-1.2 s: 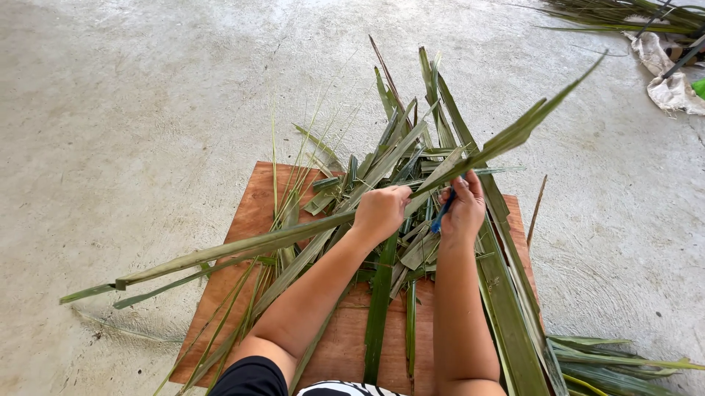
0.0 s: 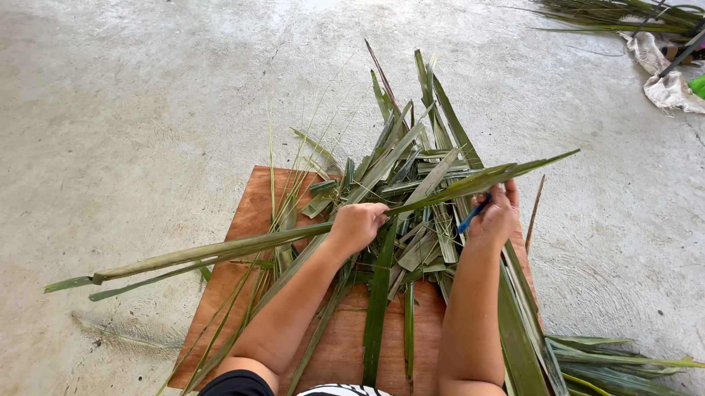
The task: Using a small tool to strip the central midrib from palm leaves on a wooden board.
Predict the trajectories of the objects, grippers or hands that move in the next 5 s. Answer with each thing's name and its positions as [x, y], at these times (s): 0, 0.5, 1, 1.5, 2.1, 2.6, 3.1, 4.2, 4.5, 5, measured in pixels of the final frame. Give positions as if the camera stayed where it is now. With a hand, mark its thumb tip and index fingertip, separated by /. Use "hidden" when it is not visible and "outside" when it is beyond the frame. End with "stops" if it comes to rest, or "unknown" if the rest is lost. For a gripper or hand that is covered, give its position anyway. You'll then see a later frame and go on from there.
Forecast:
small blue-handled knife: [476, 211] [519, 201] [461, 204] [438, 210] [444, 203] [444, 200] [422, 194] [401, 204] stops
long palm leaf with thin tip: [325, 228] [308, 219] [379, 201] [423, 182] [422, 128] [422, 144] [414, 167] [400, 180] [396, 184] [396, 185]
ribbed green palm leaf strip: [317, 232] [303, 223] [385, 201] [429, 185] [386, 192] [333, 228] stops
left hand: [382, 216]/[387, 213] [374, 196]/[374, 195] [400, 203]/[402, 195] [402, 191]/[399, 186] [388, 146]/[398, 138] [400, 155]/[400, 152] [384, 179]/[392, 175] [393, 184]/[389, 191] [392, 182]/[386, 189] [391, 187]/[390, 182]
right hand: [499, 184]/[503, 172] [541, 191]/[552, 180] [474, 172]/[472, 176] [438, 181]/[441, 169] [445, 177]/[449, 174] [434, 188]/[439, 162] [419, 182]/[420, 168] [403, 188]/[405, 202] [403, 192]/[405, 204] [402, 191]/[394, 198]

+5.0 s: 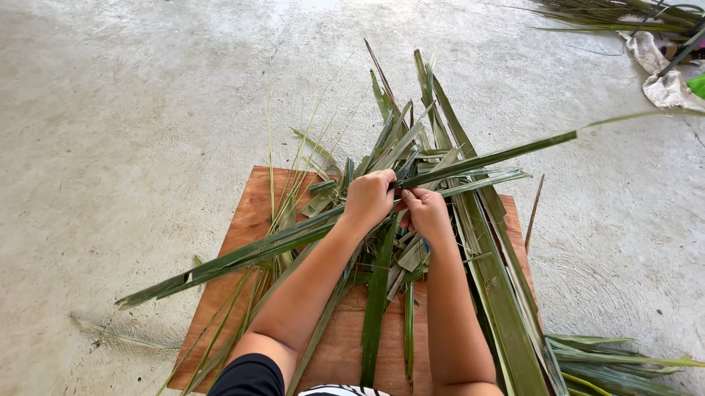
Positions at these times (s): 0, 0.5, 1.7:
small blue-handled knife: [405, 207] [408, 205] [409, 191]
right hand: [405, 191]/[396, 198] [400, 187]/[399, 172] [401, 188]/[407, 177]

